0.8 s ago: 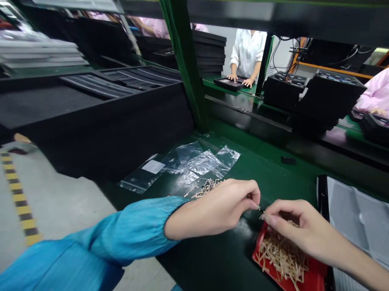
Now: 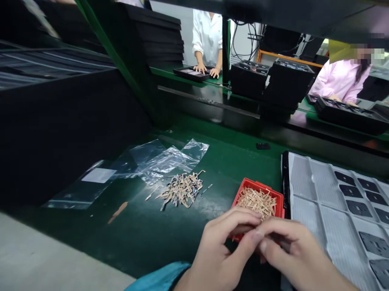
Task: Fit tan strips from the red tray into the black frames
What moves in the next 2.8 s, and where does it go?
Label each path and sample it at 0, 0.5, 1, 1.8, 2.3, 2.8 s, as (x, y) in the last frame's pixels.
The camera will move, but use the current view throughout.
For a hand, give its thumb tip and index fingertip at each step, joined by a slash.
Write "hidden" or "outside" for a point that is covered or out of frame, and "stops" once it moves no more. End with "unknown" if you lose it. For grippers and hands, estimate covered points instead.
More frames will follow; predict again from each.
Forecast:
thin adhesive strip: (232, 202) (238, 211) (255, 222) hidden hidden hidden
black frame with holes: (382, 271) (382, 271) (382, 271) (387, 274) (388, 274) (380, 290)
left hand: (255, 231)/(265, 228) (225, 202)/(232, 208) (236, 222)/(250, 222) (237, 225)/(239, 198) unknown
right hand: (256, 239)/(253, 252) (270, 221)/(264, 230) (256, 239)/(254, 229) (334, 239)/(330, 227) outside outside

